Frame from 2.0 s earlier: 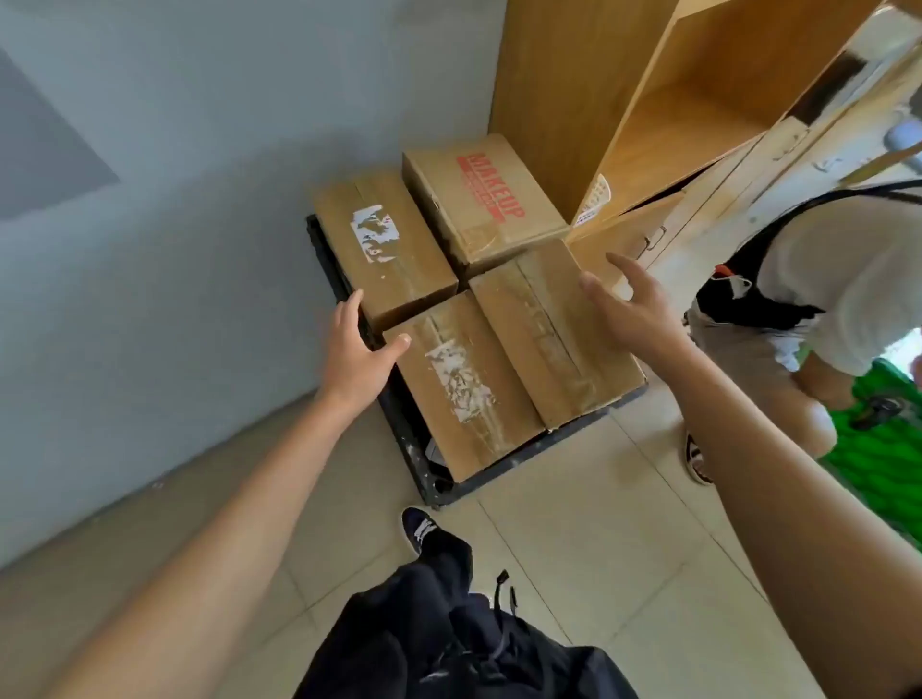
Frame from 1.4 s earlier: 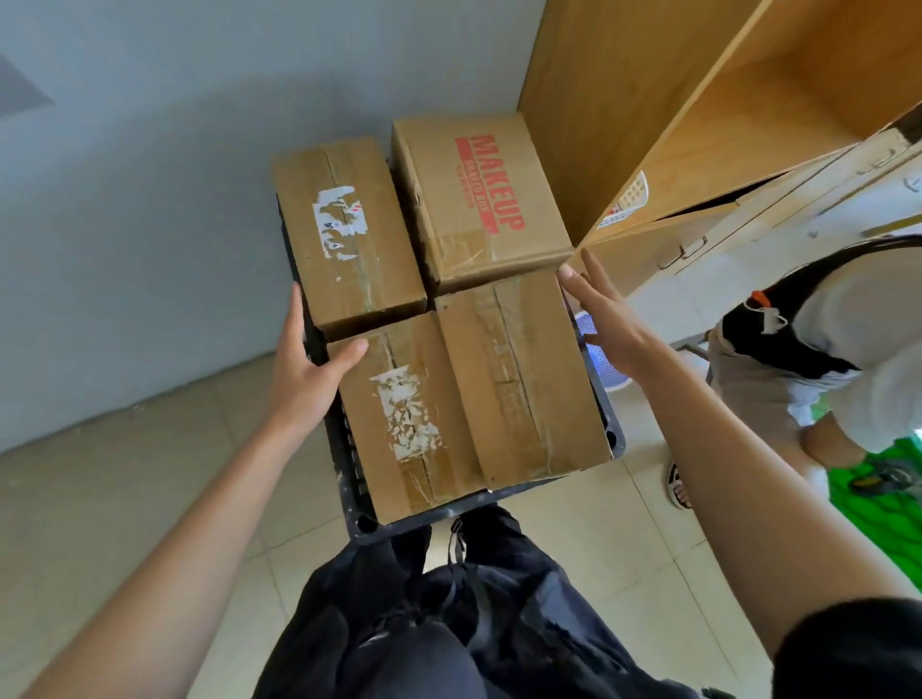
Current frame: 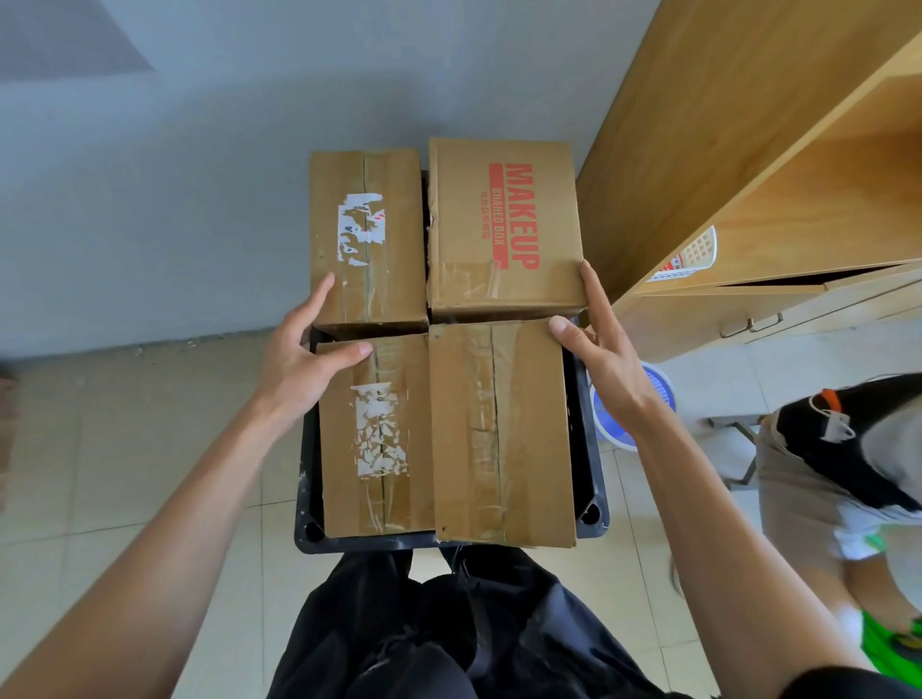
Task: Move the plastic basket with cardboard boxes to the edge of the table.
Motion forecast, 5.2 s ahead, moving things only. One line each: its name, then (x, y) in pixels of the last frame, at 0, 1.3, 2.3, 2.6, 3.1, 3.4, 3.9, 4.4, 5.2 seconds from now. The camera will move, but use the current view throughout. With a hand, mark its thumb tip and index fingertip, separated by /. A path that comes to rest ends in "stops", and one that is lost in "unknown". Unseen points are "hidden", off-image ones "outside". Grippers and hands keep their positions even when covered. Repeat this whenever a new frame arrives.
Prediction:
black plastic basket with boxes: (449, 368) (154, 549) outside outside outside outside outside outside outside
cardboard box with red MAKEUP print: (504, 226) outside outside outside hidden hidden hidden hidden hidden
cardboard box with red print and torn white sticker: (369, 241) outside outside outside hidden hidden hidden hidden outside
left hand: (371, 344)/(332, 271) outside outside outside unknown
right hand: (551, 315)/(582, 261) (44, 517)/(87, 398) outside outside outside unknown

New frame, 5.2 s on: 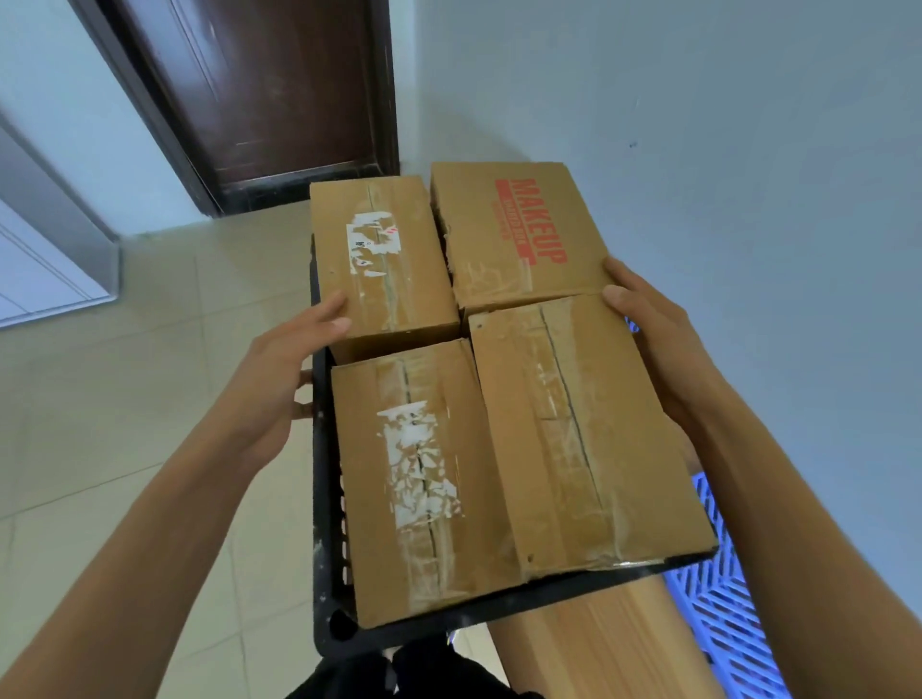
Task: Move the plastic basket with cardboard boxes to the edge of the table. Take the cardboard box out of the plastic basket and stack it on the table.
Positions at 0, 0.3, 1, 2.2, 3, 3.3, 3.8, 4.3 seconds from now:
black plastic basket with boxes: (483, 418) (488, 407) (486, 388) (459, 415) stops
cardboard box with red MAKEUP print: (519, 233) (522, 213) (520, 199) (501, 192) (521, 209) (518, 183) (511, 95) (467, 71)
cardboard box with red print and torn white sticker: (382, 262) (395, 252) (393, 240) (397, 265) stops
left hand: (348, 309)/(348, 285) (371, 298)/(370, 273) (395, 317)/(375, 271) (371, 143)/(382, 140) (501, 156)/(521, 145) (495, 125)/(522, 111) (473, 75)/(511, 14) (425, 48)/(440, 18)
right hand: (607, 287)/(608, 258) (604, 266)/(604, 239) (600, 239)/(596, 225) (537, 246)/(533, 256) (559, 204)/(612, 225) (572, 176)/(620, 193) (540, 115)/(634, 65) (513, 71)/(572, 122)

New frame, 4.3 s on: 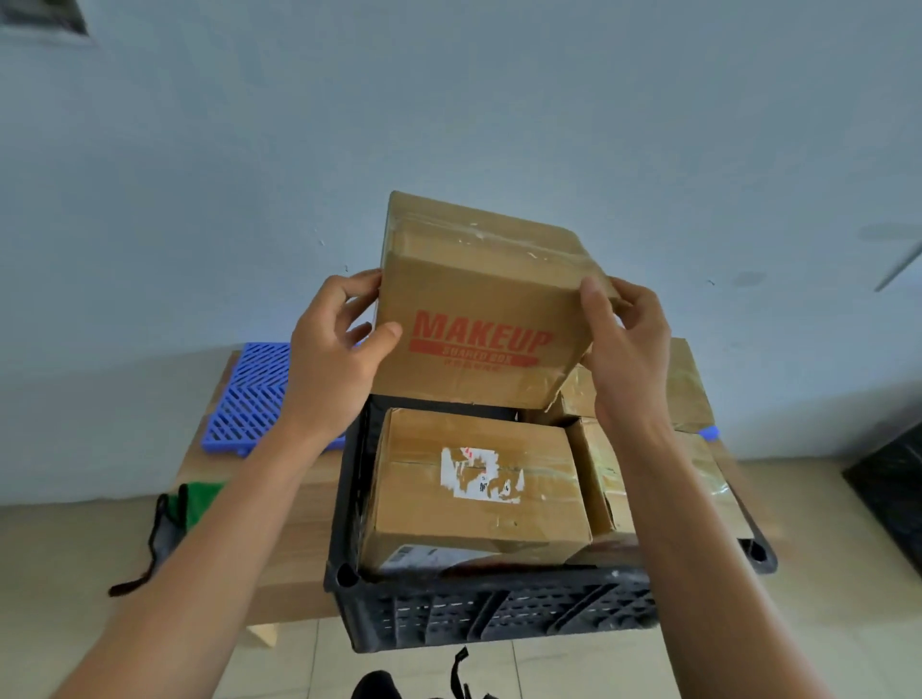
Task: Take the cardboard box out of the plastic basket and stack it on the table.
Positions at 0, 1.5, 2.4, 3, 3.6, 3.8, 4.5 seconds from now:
cardboard box with red MAKEUP print: (487, 306) (588, 391) (558, 439) (523, 382) (20, 372) outside (175, 404)
left hand: (396, 322)/(389, 292) (579, 489)/(405, 362) (455, 425)/(338, 361) (464, 467)/(406, 385) outside outside (138, 467)/(131, 412)
right hand: (591, 277)/(601, 277) (672, 504)/(707, 413) (706, 460)/(714, 422) (649, 448)/(654, 420) (155, 464)/(165, 390) (61, 497)/(90, 422) (193, 452)/(224, 418)

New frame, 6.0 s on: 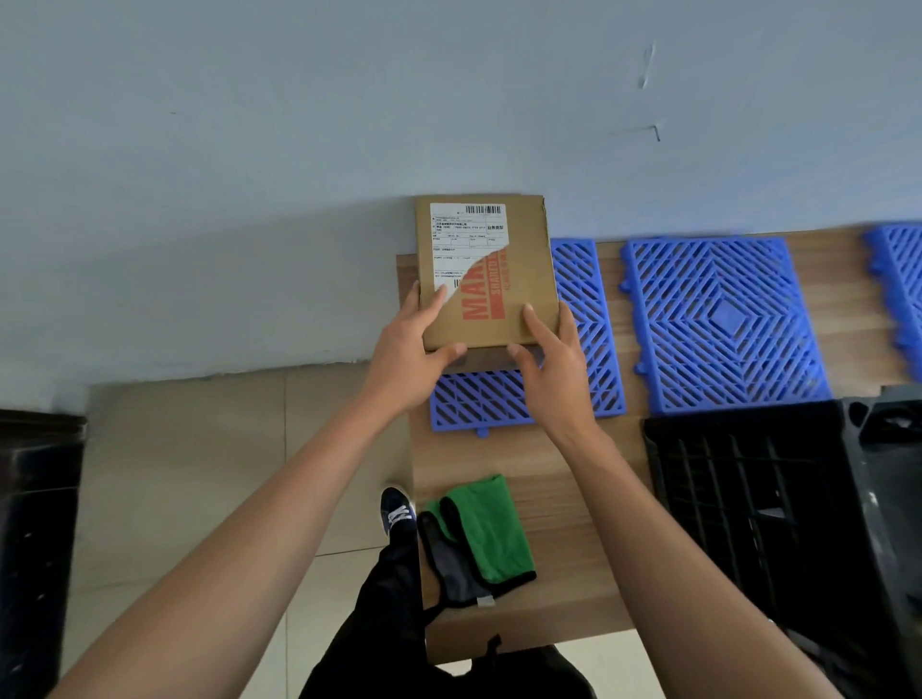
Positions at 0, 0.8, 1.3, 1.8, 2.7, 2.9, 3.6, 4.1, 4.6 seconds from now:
cardboard box with red MAKEUP print: (486, 274) (486, 277) (508, 290) (503, 296) (505, 263) (506, 264) (497, 278) stops
left hand: (463, 347)/(445, 283) (470, 346)/(447, 286) (437, 301)/(447, 267) (435, 351)/(453, 331) (457, 339)/(473, 288) (462, 337)/(472, 291) (762, 497)/(774, 438) outside outside
right hand: (517, 346)/(532, 306) (523, 348)/(529, 314) (478, 374)/(513, 338) (583, 385)/(560, 342) (563, 343)/(568, 287) (564, 348)/(567, 310) (904, 594)/(912, 541) outside outside

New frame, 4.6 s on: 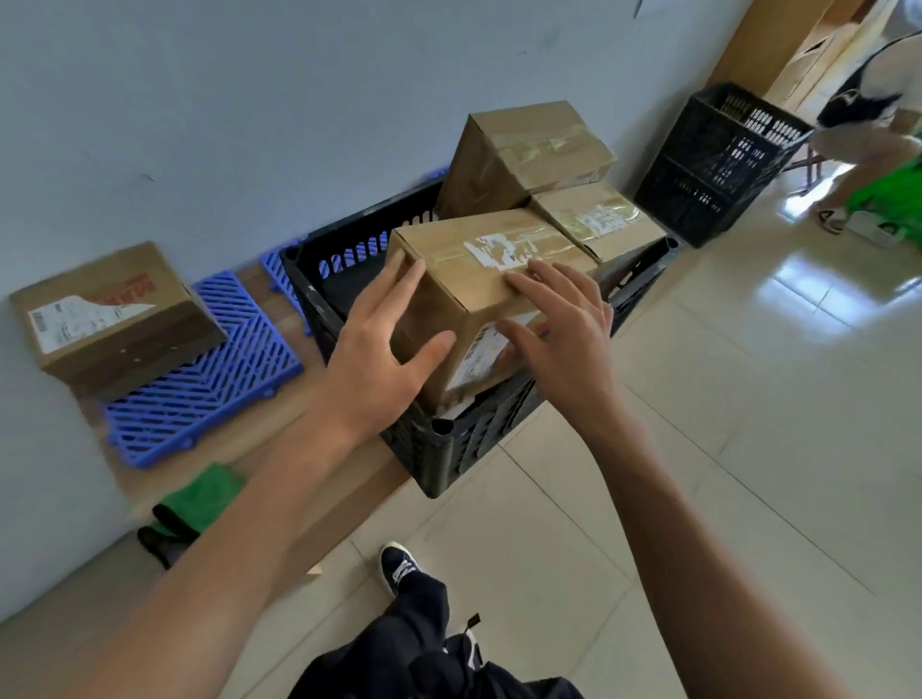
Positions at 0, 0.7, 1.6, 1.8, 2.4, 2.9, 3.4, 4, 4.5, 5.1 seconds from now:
cardboard box with red print and torn white sticker: (487, 295) (455, 277) (444, 278) (448, 279) (439, 220) (243, 251) (21, 497) (152, 478) (166, 433) (169, 425)
left hand: (452, 334)/(414, 255) (429, 266)/(385, 175) (417, 215)/(380, 178) (394, 297)/(330, 271) (432, 263)/(308, 206) (162, 335)/outside outside (42, 528)/outside (82, 483)/outside (93, 472)/(27, 452)
right hand: (500, 323)/(511, 270) (473, 231)/(467, 189) (488, 230)/(487, 167) (485, 226)/(481, 171) (509, 151)/(503, 97) (330, 228)/(332, 96) (47, 488)/(26, 338) (152, 445)/(132, 362) (154, 394)/(126, 342) (154, 387)/(123, 347)

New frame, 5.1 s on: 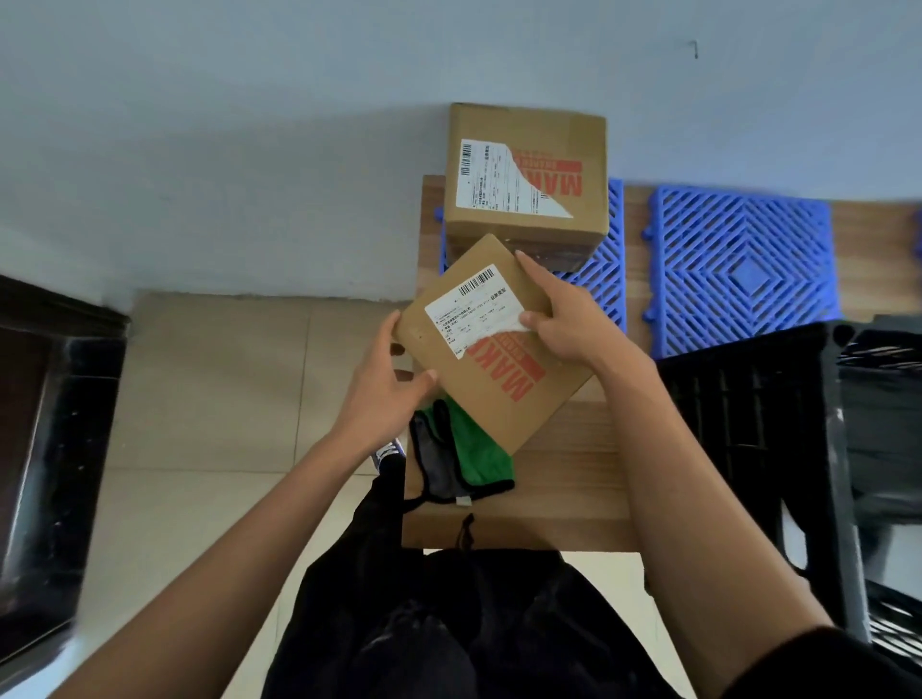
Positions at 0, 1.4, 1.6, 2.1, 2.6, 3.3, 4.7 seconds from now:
cardboard box with red print and torn white sticker: (494, 343) (513, 309) (518, 305) (537, 298) (534, 307) (527, 316) (769, 650)
left hand: (439, 372)/(403, 310) (454, 372)/(452, 318) (457, 369)/(461, 317) (479, 366)/(481, 314) (472, 371)/(471, 317) (470, 368)/(463, 313) outside
right hand: (522, 315)/(522, 250) (545, 393)/(549, 335) (556, 386)/(555, 329) (578, 374)/(572, 322) (578, 377)/(565, 329) (566, 373)/(562, 328) outside

